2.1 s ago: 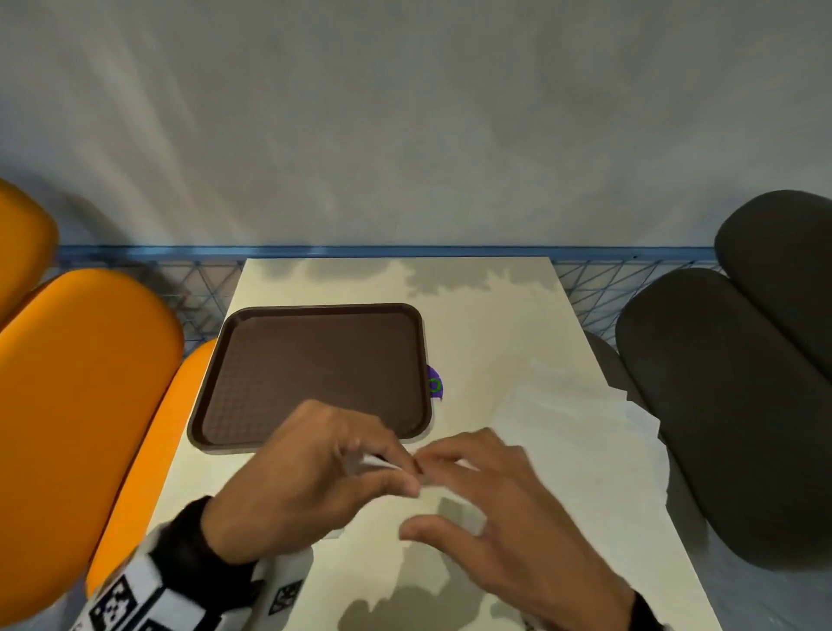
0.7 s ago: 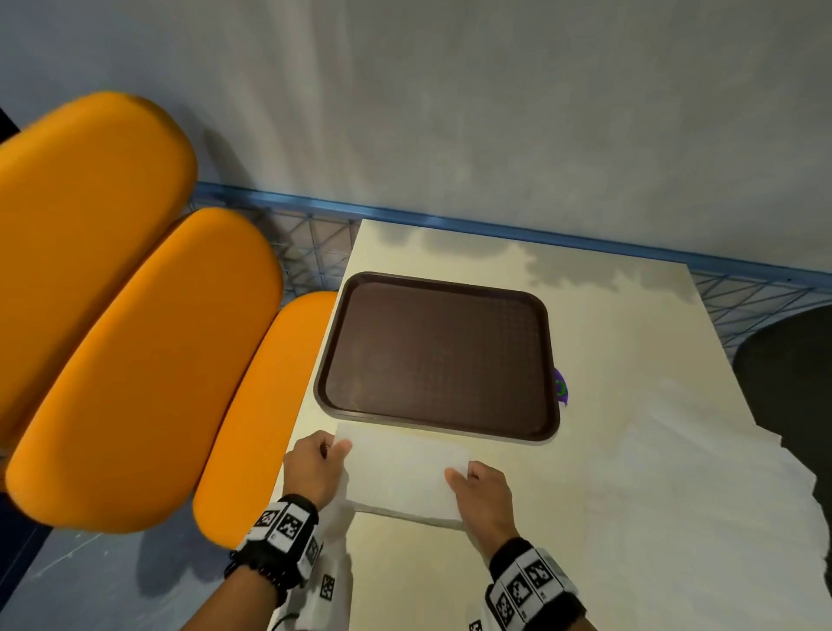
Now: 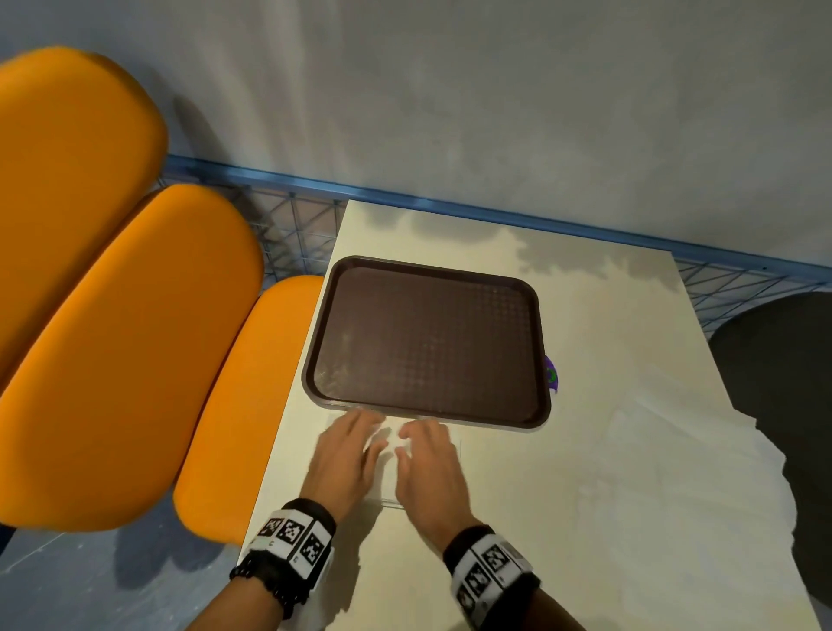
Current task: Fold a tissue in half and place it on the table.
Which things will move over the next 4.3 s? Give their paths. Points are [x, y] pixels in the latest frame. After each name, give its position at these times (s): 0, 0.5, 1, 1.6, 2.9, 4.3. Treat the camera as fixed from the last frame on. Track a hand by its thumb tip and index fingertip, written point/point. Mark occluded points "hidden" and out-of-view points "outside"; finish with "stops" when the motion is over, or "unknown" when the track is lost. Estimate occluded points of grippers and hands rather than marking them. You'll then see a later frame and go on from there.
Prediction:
white paper tissue: hidden hidden hidden [645, 518] [631, 505] [614, 531]
left hand: [381, 440]/[384, 420] [389, 465]/[389, 424] [475, 473]/[466, 464] [630, 562]/[615, 533] [602, 492]/[628, 491] [642, 479]/[618, 433]
right hand: [400, 448]/[395, 434] [393, 471]/[424, 445] [518, 479]/[509, 486] [668, 518]/[679, 506] [782, 488]/[696, 495] [816, 563]/[828, 553]

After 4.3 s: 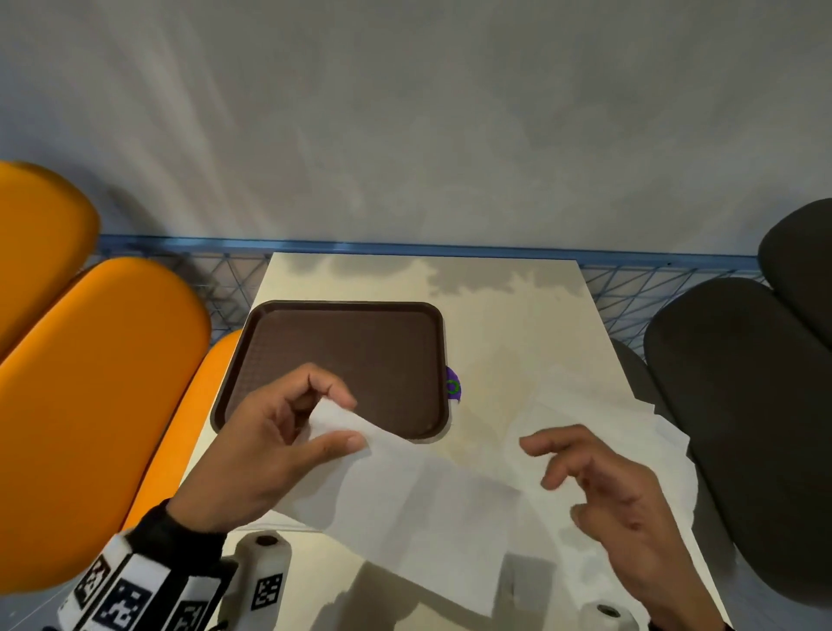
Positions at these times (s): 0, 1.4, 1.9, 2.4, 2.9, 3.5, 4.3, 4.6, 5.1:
white paper tissue: [403, 505] [291, 564] [280, 501] [287, 488] [295, 491] stops
white paper tissue: hidden hidden hidden hidden hidden hidden [560, 473] [563, 457] [492, 499]
left hand: [364, 442]/[353, 408] [269, 549]/[294, 464] [236, 484]/[232, 498] [238, 466]/[231, 479] [284, 484]/[294, 450] [290, 493]/[281, 454] [444, 551]/[434, 499] [490, 513]/[470, 488] [475, 472]/[485, 470]
right hand: [565, 508]/[544, 492] [332, 532]/[358, 554] [325, 489]/[326, 495] [336, 478]/[348, 491] [286, 506]/[298, 464] [334, 483]/[358, 458] [594, 495]/[586, 476] [575, 456]/[569, 456] [529, 456]/[498, 464]

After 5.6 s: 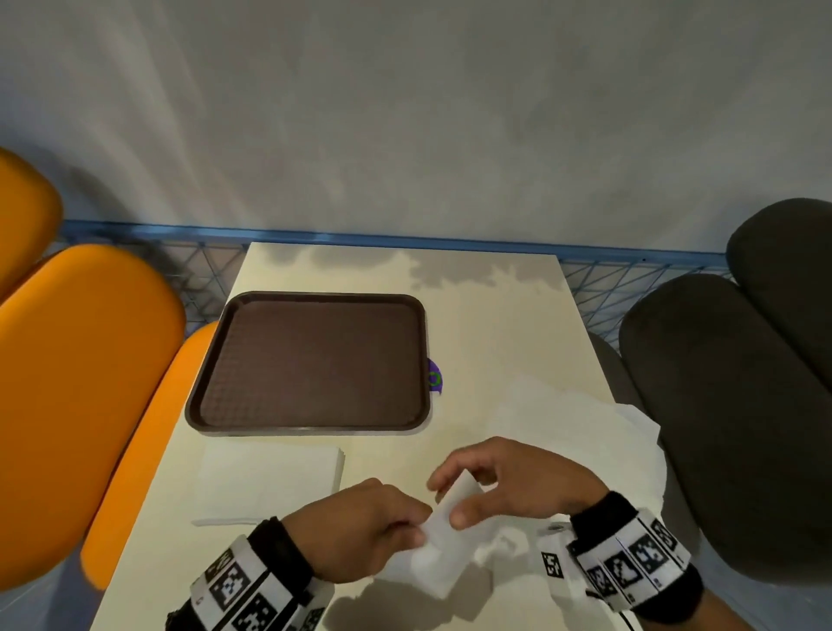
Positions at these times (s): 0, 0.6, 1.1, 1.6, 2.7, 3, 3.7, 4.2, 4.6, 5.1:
white paper tissue: [439, 540] [385, 471] [359, 521] [328, 536] [260, 481] [264, 481] [276, 490] stops
left hand: [426, 530]/[398, 541] [341, 410]/[353, 409] [402, 481]/[403, 475] [377, 542]/[375, 548] [211, 469]/[194, 485] [212, 465]/[200, 478] [263, 477]/[270, 446] [278, 485]/[273, 448] [444, 515]/[445, 511] [527, 544]/[503, 503]
right hand: [444, 515]/[439, 492] [460, 481]/[448, 452] [390, 496]/[397, 512] [342, 564]/[348, 552] [314, 481]/[312, 494] [323, 479]/[323, 492] [271, 488]/[303, 461] [298, 474]/[313, 448] [542, 508]/[538, 515] [588, 491]/[603, 498]

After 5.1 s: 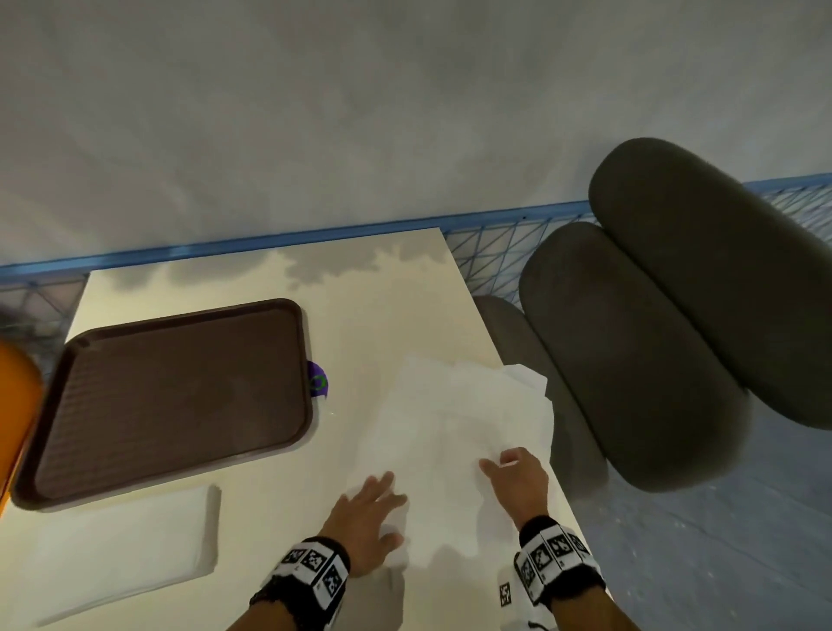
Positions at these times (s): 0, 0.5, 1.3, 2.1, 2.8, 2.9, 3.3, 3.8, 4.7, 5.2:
white paper tissue: [445, 479] [439, 475] [358, 485] [262, 442] [212, 505] [178, 523] [113, 513] [97, 574] [93, 609] [129, 548]
left hand: [416, 533]/[402, 493] [402, 536]/[397, 497] [237, 466]/[260, 435] [27, 466]/[75, 441] [85, 499]/[109, 496] [63, 506]/[95, 508] [46, 524]/[77, 484] [35, 536]/[38, 542] [24, 592]/[39, 595] [62, 546]/[52, 560]
right hand: [481, 460]/[496, 463] [477, 453]/[487, 461] [367, 490]/[371, 450] [330, 469]/[278, 513] [184, 525]/[196, 454] [152, 547]/[153, 458] [106, 502]/[120, 528] [289, 552]/[334, 549] [136, 595]/[136, 604] [184, 527]/[189, 544]

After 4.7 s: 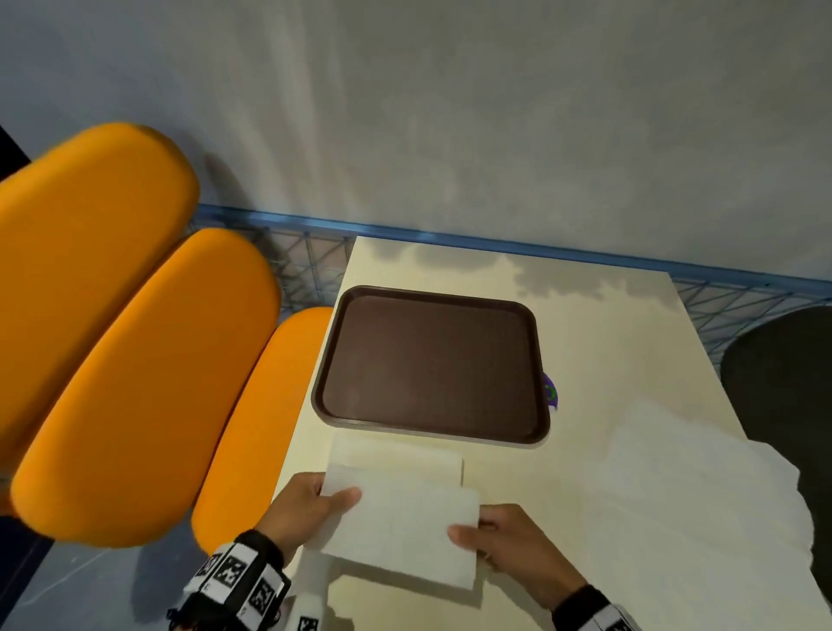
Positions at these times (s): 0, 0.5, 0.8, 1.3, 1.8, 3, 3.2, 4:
white paper tissue: [399, 526] [396, 482] [396, 483] [388, 476] stops
white paper tissue: hidden hidden hidden hidden hidden [666, 535] [672, 539] [639, 507]
left hand: [362, 490]/[362, 496] [345, 459]/[339, 467] [347, 460]/[332, 454] [384, 472]/[384, 441] [393, 484]/[367, 438] [635, 498]/[606, 492] [643, 496]/[633, 500] [620, 465]/[641, 449]
right hand: [451, 532]/[450, 539] [444, 483]/[458, 501] [448, 481]/[455, 492] [388, 505]/[401, 465] [399, 480]/[418, 444] [713, 557]/[731, 565] [712, 559]/[735, 567] [709, 504]/[688, 485]

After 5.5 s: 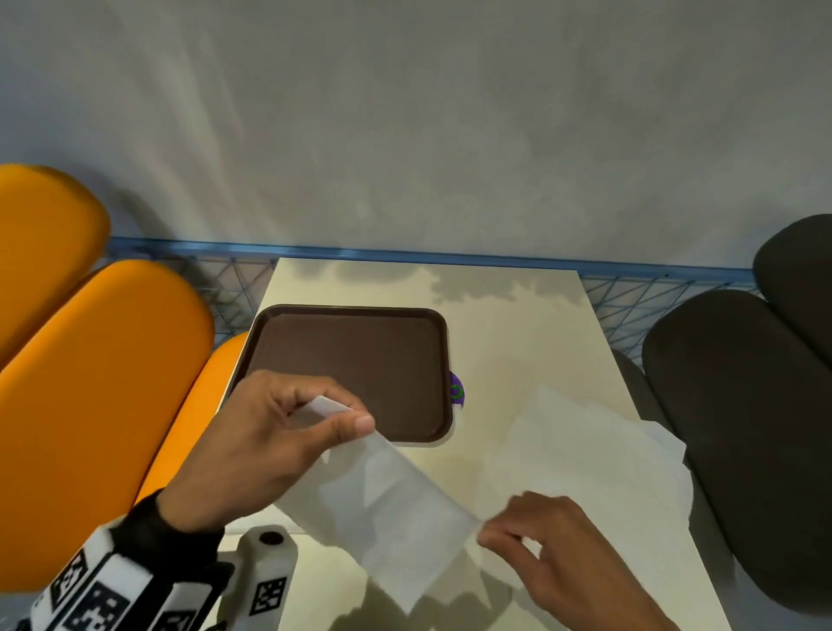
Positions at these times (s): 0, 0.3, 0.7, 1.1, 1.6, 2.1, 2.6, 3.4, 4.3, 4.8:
white paper tissue: [380, 505] [377, 513] [320, 568] [289, 502] [292, 491] stops
white paper tissue: hidden hidden hidden hidden hidden hidden hidden [561, 519] [473, 504] [432, 564]
left hand: [372, 424]/[371, 436] [421, 520]/[422, 525] [318, 515]/[320, 520] [243, 488]/[237, 502] [245, 483]/[230, 488] [291, 486]/[299, 454] [312, 498]/[291, 449] [478, 547]/[473, 548] [458, 471]/[466, 487] [435, 512]/[435, 518]
right hand: [481, 539]/[491, 550] [393, 556]/[396, 544] [339, 552]/[375, 558] [341, 498]/[352, 509] [343, 478]/[350, 488] [301, 493]/[315, 466] [344, 474]/[350, 454] [582, 539]/[582, 527] [528, 495]/[533, 463] [450, 514]/[465, 533]

